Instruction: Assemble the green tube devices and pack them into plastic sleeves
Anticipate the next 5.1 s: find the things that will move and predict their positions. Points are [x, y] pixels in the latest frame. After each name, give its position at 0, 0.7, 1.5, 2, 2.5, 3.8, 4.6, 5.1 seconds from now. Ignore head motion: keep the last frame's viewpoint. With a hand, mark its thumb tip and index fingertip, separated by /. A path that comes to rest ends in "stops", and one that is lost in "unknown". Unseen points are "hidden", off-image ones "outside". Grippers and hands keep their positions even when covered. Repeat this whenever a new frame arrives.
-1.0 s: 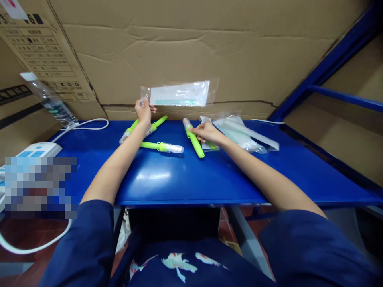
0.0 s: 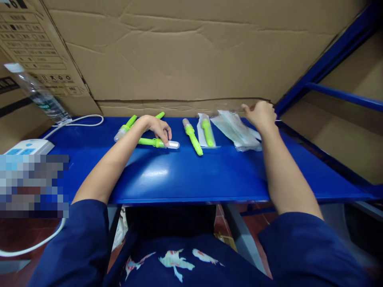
green tube device: [159, 143] [183, 142] stops
green tube device: [126, 128] [126, 128] [126, 128] [126, 128] [126, 128] [126, 128] [139, 144] [145, 141]
green tube device: [132, 132] [132, 132] [132, 132] [132, 132] [132, 132] [132, 132] [147, 155] [152, 146]
green tube device: [158, 117] [158, 117] [158, 117] [158, 117] [158, 117] [158, 117] [171, 139] [178, 135]
green tube device: [208, 132] [199, 132] [181, 109] [164, 98] [181, 105] [164, 112] [185, 124] [179, 114]
clear plastic sleeve with paper insert: [207, 132] [202, 135] [206, 134] [211, 130] hidden [236, 123] stops
clear plastic cap: hidden hidden [186, 132] [163, 119] [186, 123] [148, 110] [174, 129] [162, 115]
left hand: [167, 146]/[170, 140] [204, 145]/[195, 143] [184, 83]/[176, 92] [174, 75]/[167, 85] [186, 83]/[182, 90] [158, 116]/[156, 112] [181, 134]/[176, 128] [171, 120]/[164, 121]

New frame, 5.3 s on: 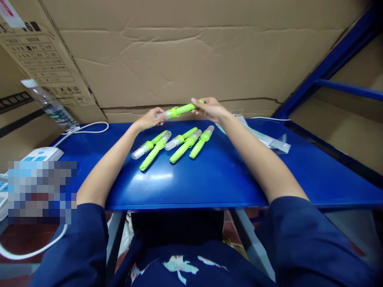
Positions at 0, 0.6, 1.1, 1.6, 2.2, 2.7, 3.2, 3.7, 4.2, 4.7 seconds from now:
green tube device: [181, 110] [193, 95] [193, 96] [189, 101] [183, 106] [185, 110] [175, 105] [171, 104] [195, 116] [192, 123]
clear plastic cap: [161, 116] [157, 117] [150, 105] [141, 120] stops
yellow rubber ring: hidden hidden hidden hidden [173, 110] [177, 114] [159, 101] [154, 99] [152, 123] [146, 133]
left hand: [172, 116]/[164, 117] [160, 124]/[155, 111] [155, 112]/[148, 96] [145, 124]/[139, 102] [178, 119]/[172, 118] [178, 121]/[173, 123] [161, 106]/[159, 100] [156, 101]/[153, 104] [151, 125]/[147, 130] [147, 135]/[142, 135]
right hand: [187, 97]/[192, 102] [193, 87]/[195, 82] [194, 87]/[198, 84] [188, 91]/[194, 88] [186, 91]/[194, 99] [187, 94]/[197, 99] [172, 107]/[182, 103] [168, 109]/[174, 105] [200, 117]/[202, 114] [189, 126]/[187, 122]

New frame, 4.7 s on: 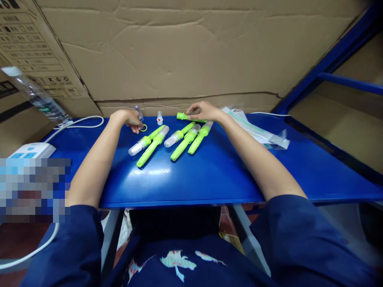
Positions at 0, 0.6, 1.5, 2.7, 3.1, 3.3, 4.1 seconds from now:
green tube device: [180, 134] [179, 133] [178, 100] [193, 80] [189, 86] [188, 88] [186, 94]
clear plastic cap: [170, 141] [168, 140] [155, 110] [140, 107] [147, 111] [149, 111] [140, 112]
small white light module: hidden hidden hidden [147, 109] [151, 117] [153, 116] [153, 115]
yellow rubber ring: hidden hidden [173, 102] [177, 87] hidden hidden hidden
left hand: [144, 130]/[140, 130] [177, 136]/[170, 133] [167, 102]/[160, 119] [145, 109]/[140, 105] [149, 117]/[148, 111] [151, 117]/[149, 108] [143, 116]/[139, 105]
right hand: [188, 121]/[185, 117] [179, 136]/[179, 134] [176, 109]/[176, 98] [205, 73]/[207, 70] [194, 78]/[198, 75] [193, 81]/[197, 75] [191, 86]/[197, 82]

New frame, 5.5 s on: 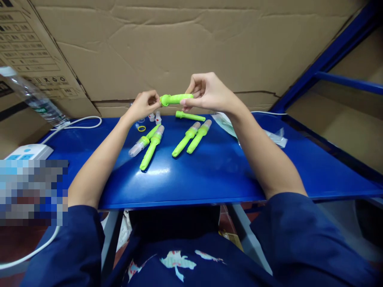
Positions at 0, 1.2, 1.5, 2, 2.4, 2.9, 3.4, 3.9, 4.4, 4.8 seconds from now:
green tube device: [152, 147] [152, 147] [152, 147] [152, 147] [153, 149] [166, 141] [183, 85] [172, 104] stops
green tube device: [177, 100] [197, 107] [191, 115] [186, 120] stops
clear plastic cap: [160, 130] [160, 130] [160, 130] [160, 130] [161, 130] [160, 119] [159, 118] [148, 118] [144, 117] [147, 116]
yellow rubber ring: [162, 100] [143, 121] [140, 125] [137, 128] stops
right hand: [175, 108]/[187, 95] [206, 105]/[211, 102] [198, 119]/[203, 111] [194, 121]/[194, 117] [173, 138]/[166, 137] [174, 144]/[165, 147] [169, 79]/[180, 91] [178, 87]/[184, 94] [177, 97]/[182, 104] [178, 92]/[182, 95]

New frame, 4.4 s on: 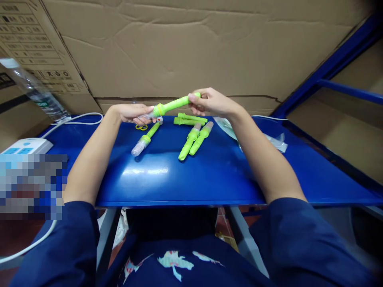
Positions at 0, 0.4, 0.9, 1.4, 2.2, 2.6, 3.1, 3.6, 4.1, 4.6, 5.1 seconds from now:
green tube device: [175, 104] [177, 103] [185, 85] [182, 92] [181, 95] [180, 98] [184, 96] [184, 96] [172, 98] [195, 100] [190, 120]
clear plastic cap: [147, 116] [150, 114] [138, 116] [148, 111] [130, 100] [135, 107] stops
small white light module: hidden hidden [146, 115] [154, 112] [157, 110] stops
yellow rubber ring: [160, 110] [163, 108] [167, 93] hidden hidden hidden hidden [166, 102] [154, 97] [146, 109] [136, 123]
left hand: [159, 107]/[155, 124] [160, 104]/[159, 124] [146, 115]/[143, 121] [154, 118]/[150, 112] [134, 105]/[129, 96] [146, 110]/[133, 91] [177, 102]/[173, 102] unknown
right hand: [181, 97]/[185, 104] [182, 92]/[186, 95] [190, 78]/[189, 73] [185, 84]/[186, 80] [183, 88]/[185, 86] [181, 90]/[184, 89] [193, 84]/[193, 89] [187, 86]/[187, 90] [170, 99]/[178, 99] [197, 96]/[205, 98] [193, 113]/[195, 111]

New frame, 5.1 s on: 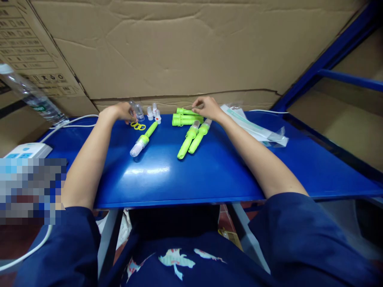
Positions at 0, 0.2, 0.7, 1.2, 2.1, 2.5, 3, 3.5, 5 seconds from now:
green tube device: [144, 140] [144, 140] [165, 126] [182, 103] [188, 100] [196, 95] [195, 99] [195, 100] [176, 95]
clear plastic cap: [136, 149] [136, 149] [148, 138] [167, 108] [167, 115] [144, 122] [146, 115] [127, 93] hidden
left hand: [142, 124]/[136, 122] [153, 127]/[141, 127] [168, 130]/[166, 124] [174, 113]/[166, 106] [177, 110]/[174, 116] [160, 111]/[157, 121] [151, 122]/[149, 112] [135, 104]/[132, 95] [158, 99]/[157, 94]
right hand: [191, 111]/[193, 109] [182, 110]/[181, 111] [167, 116]/[180, 122] [192, 90]/[197, 97] [194, 93]/[200, 88] [196, 88]/[205, 81] [195, 97]/[201, 87] [195, 97]/[201, 87] [176, 95]/[192, 90]

